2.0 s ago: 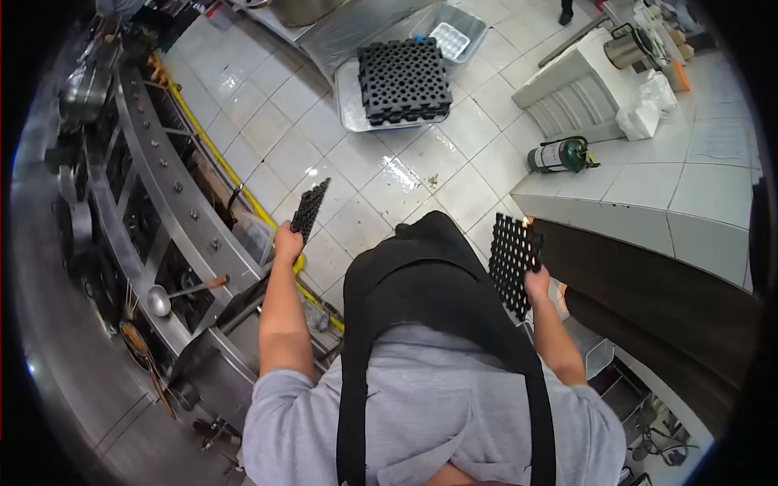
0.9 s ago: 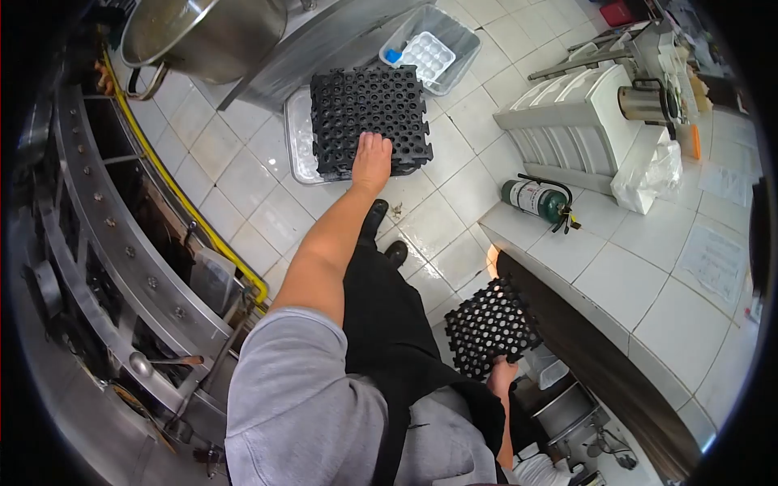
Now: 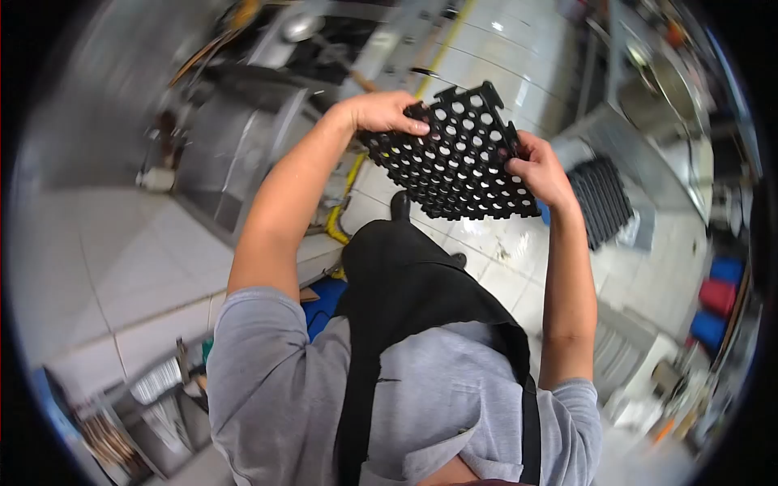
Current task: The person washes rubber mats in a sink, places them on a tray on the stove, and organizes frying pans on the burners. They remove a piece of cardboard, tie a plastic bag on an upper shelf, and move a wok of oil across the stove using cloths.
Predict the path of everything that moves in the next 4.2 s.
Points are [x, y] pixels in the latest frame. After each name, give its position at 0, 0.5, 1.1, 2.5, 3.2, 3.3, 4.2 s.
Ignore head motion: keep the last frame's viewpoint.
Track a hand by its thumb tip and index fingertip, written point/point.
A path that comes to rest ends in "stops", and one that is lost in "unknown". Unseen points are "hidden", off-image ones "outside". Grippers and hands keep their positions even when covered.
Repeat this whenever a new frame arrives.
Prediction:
black perforated rubber mat: [452, 156] [188, 146] [205, 159] [201, 138] [183, 155] [215, 160] [197, 129]
left hand: [426, 133]/[427, 132] [163, 160]/[170, 157] [192, 153]/[194, 156] [191, 134]/[190, 135] [187, 174]/[186, 168] [220, 182]/[221, 174] [191, 127]/[192, 127]
right hand: [507, 164]/[502, 152] [221, 111]/[222, 111] [164, 144]/[168, 147] [208, 113]/[206, 104] [195, 140]/[194, 141] [234, 144]/[232, 146] [200, 116]/[201, 110]

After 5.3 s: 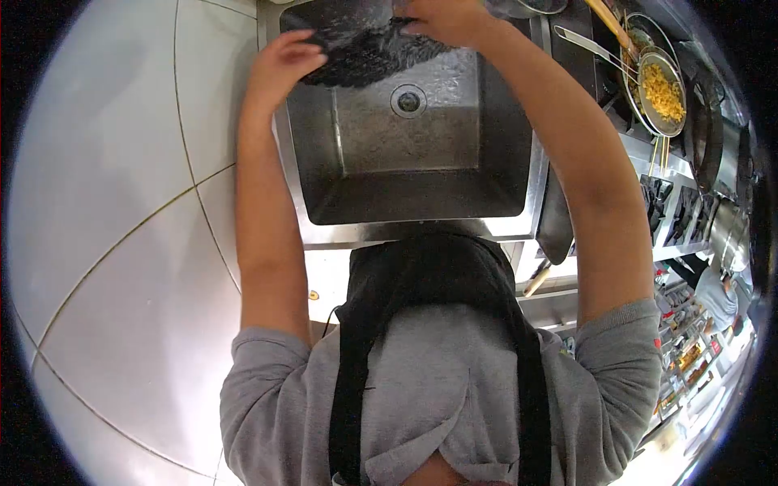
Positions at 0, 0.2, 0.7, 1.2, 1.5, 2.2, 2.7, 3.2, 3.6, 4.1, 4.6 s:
black perforated rubber mat: [365, 51] [377, 30] [404, 124] [399, 127] [424, 191] [534, 205] [541, 231] [526, 231] [490, 369] [420, 398] [492, 412]
left hand: [316, 49]/[307, 34] [382, 42]/[382, 21] [379, 159]/[379, 154] [378, 161]/[378, 157] [395, 198]/[389, 185] [418, 48]/[417, 45] outside [400, 37]/[394, 4] [370, 188]/[367, 175] [436, 298]/[429, 294] [486, 323]/[484, 319]
right hand: [409, 33]/[411, 15] [403, 25]/[403, 13] [443, 172]/[437, 165] [449, 163]/[446, 151] [460, 206]/[455, 191] [532, 292]/[542, 283] [518, 304]/[532, 298] [501, 300]/[508, 304] [490, 392]/[495, 397] [400, 403]/[402, 400] [471, 417]/[475, 418]

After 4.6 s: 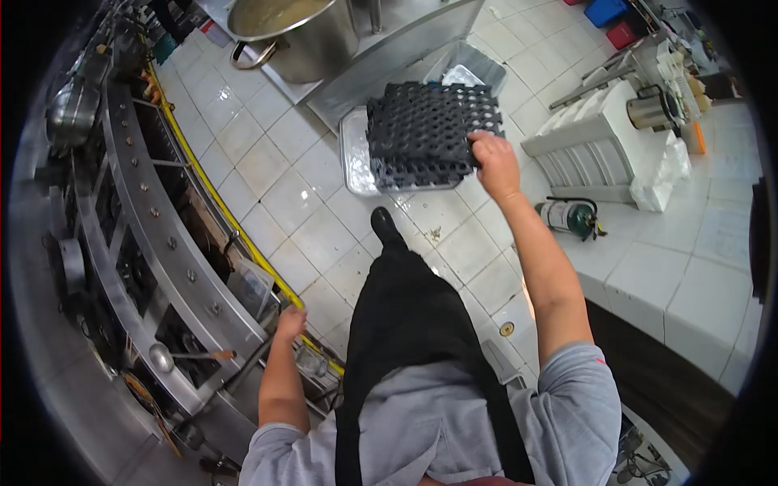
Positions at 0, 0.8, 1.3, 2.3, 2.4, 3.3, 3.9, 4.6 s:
black perforated rubber mat: [434, 122] [418, 127] [414, 145] [400, 171] [396, 182] [263, 207] [148, 145] [110, 86]
stack of black rubber mats: [421, 152] [416, 141] [411, 159] [403, 185] [401, 195] [280, 203] [168, 148] [122, 88]
metal tray: [391, 153] [391, 153] [402, 148] [390, 177] [383, 189] [263, 243] [157, 175] [113, 101]
left hand: [305, 309]/[305, 314] [384, 112]/[370, 113] [344, 146]/[344, 155] [324, 196]/[336, 206] [317, 213]/[330, 221] [227, 321]/[247, 320] [131, 265]/[147, 259] [98, 165]/[108, 160]
right hand: [483, 156]/[476, 149] [461, 121]/[464, 127] [464, 127]/[460, 134] [446, 135]/[444, 139] [439, 147]/[444, 145] [291, 119]/[279, 144] [167, 79]/[166, 93] [118, 47]/[118, 55]

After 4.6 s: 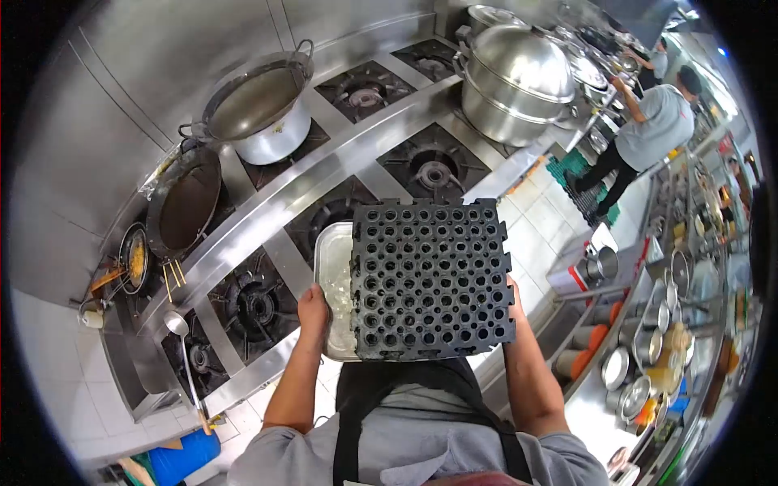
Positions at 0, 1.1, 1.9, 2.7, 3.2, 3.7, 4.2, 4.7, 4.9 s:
black perforated rubber mat: [430, 277] [385, 127] [374, 83] [385, 48] [412, 28] [431, 22] hidden hidden hidden
stack of black rubber mats: [429, 281] [390, 141] [380, 103] [390, 69] [416, 47] [427, 39] stops
metal tray: [404, 292] [397, 169] [384, 132] [386, 95] [404, 67] [415, 59] [410, 63] stops
left hand: [315, 283]/[325, 292] [391, 211]/[396, 203] [372, 156]/[382, 162] [373, 121]/[371, 124] [385, 82]/[382, 85] [404, 69]/[402, 78] [492, 335]/[499, 344] [505, 382]/[506, 379] [519, 408]/[516, 404]
right hand: [495, 273]/[483, 271] [377, 78]/[379, 91] [404, 69]/[371, 61] [402, 53]/[381, 36] [422, 32]/[410, 19] [438, 28]/[427, 15] [393, 70]/[391, 63] [470, 296]/[460, 299] [448, 286]/[445, 284]

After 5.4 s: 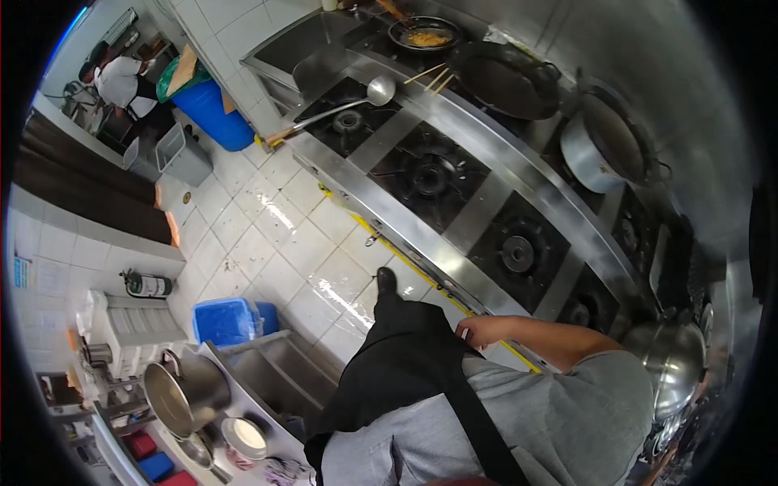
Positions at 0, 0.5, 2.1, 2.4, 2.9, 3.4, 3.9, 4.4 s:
left hand: [347, 410]/[350, 407] [288, 295]/[292, 298] [306, 184]/[306, 184] [408, 255]/[417, 248] [612, 330]/[603, 320] [653, 289]/[655, 280] [655, 302]/[656, 290] [474, 380]/[476, 366]
right hand: [472, 349]/[459, 338] [423, 288]/[421, 283] [329, 304]/[342, 306] [355, 351]/[363, 348] [418, 407]/[418, 405] [443, 449]/[440, 448] [497, 455]/[490, 455] [439, 396]/[437, 393]

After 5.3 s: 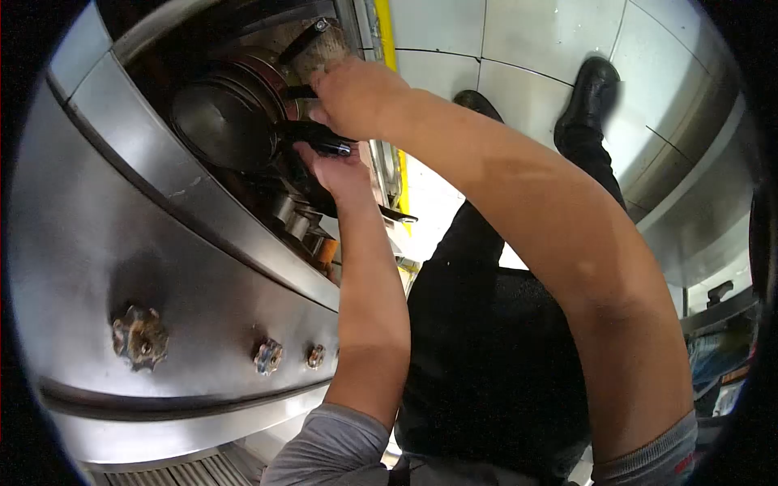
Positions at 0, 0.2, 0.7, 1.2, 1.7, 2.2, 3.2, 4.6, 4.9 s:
silver frying pan with black handle: [221, 124] [221, 124] [221, 134] [233, 130] [266, 180] hidden hidden hidden [115, 467]
nested black and silver frying pans: [241, 119] [239, 122] [243, 126] [250, 121] [299, 161] [612, 424] hidden hidden hidden
left hand: [296, 143]/[311, 121] [313, 134]/[326, 122] [313, 170]/[334, 142] [282, 171]/[289, 155] [368, 205]/[370, 214] [558, 466]/[549, 474] unknown
right hand: [326, 111]/[326, 89] [342, 103]/[336, 85] [315, 161]/[328, 151] [323, 153]/[326, 127] [430, 244]/[425, 218] outside unknown

